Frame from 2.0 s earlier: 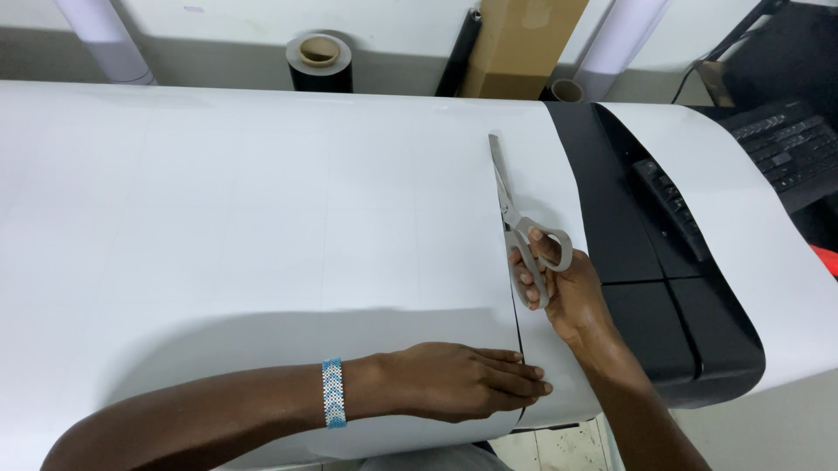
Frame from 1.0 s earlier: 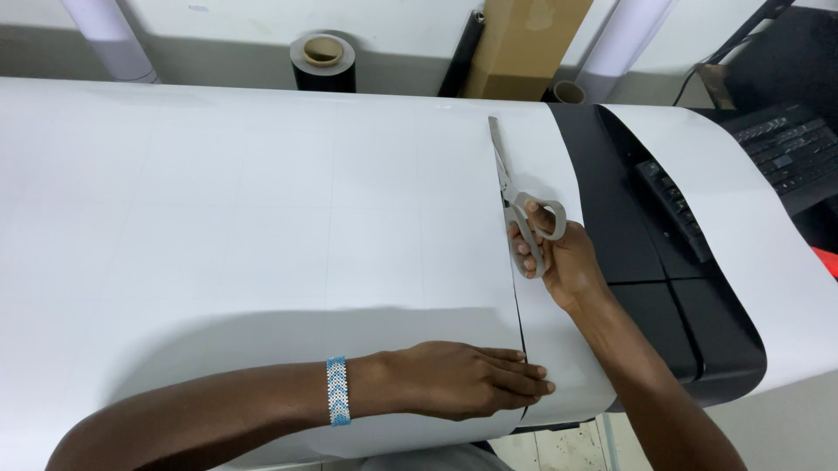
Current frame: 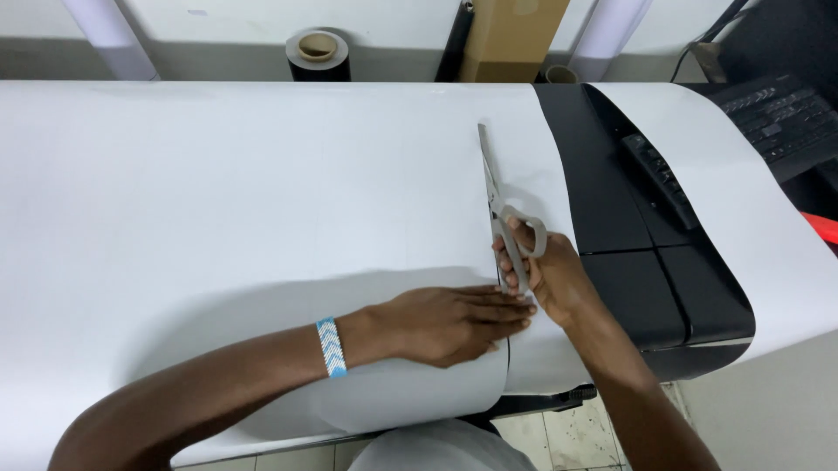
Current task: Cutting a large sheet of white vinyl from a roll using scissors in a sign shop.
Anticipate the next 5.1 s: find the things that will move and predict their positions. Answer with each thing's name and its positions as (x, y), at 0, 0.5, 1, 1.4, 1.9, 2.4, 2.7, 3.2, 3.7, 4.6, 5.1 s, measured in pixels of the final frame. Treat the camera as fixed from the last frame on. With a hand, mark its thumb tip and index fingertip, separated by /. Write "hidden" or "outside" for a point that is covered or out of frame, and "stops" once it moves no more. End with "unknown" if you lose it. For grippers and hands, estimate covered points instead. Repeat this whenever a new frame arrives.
grey-handled scissors: (501, 213) (510, 265) (507, 264) (506, 262) (505, 251) (503, 239) (502, 231) (499, 220) (498, 210) (500, 195) (500, 194)
left hand: (498, 348)/(529, 326) (487, 383)/(522, 383) (472, 376)/(515, 381) (475, 382)/(513, 384) (470, 385)/(513, 385) (473, 385)/(513, 384) (471, 383)/(512, 383) (470, 384)/(513, 383) (468, 386)/(513, 384) (467, 254)/(479, 247) (468, 254)/(487, 213)
right hand: (515, 222)/(499, 250) (521, 278)/(503, 308) (525, 279)/(500, 309) (524, 276)/(499, 305) (524, 265)/(502, 295) (521, 251)/(498, 283) (518, 245)/(497, 275) (515, 229)/(495, 262) (511, 218)/(494, 251) (510, 202)/(492, 231) (514, 199)/(495, 228)

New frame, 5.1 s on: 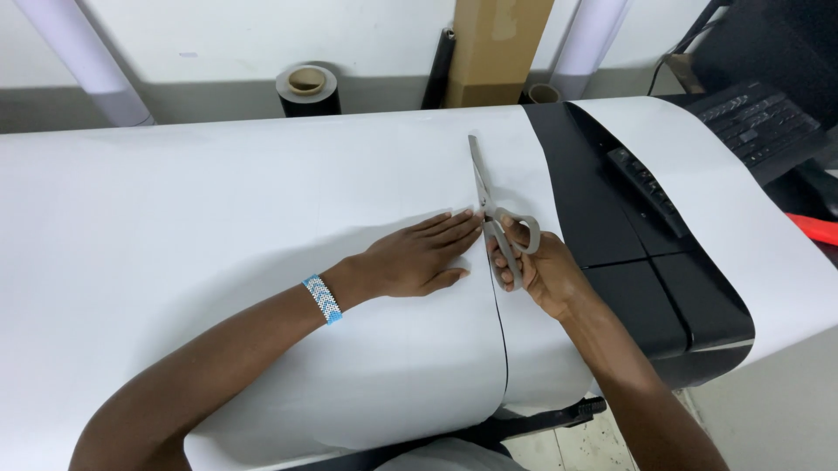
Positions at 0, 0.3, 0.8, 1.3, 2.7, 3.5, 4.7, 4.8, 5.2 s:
grey-handled scissors: (492, 213) (497, 246) (497, 269) (498, 264) (498, 251) (494, 236) (492, 215) (492, 213) (490, 206)
left hand: (464, 274)/(481, 232) (465, 311)/(482, 265) (466, 339)/(483, 286) (463, 342)/(494, 311) stops
right hand: (506, 218)/(489, 246) (506, 256)/(490, 284) (508, 280)/(491, 312) (514, 276)/(494, 310) (516, 261)/(494, 292) (513, 243)/(490, 273) (512, 220)/(487, 248) (511, 219)/(486, 247) (510, 210)/(487, 239)

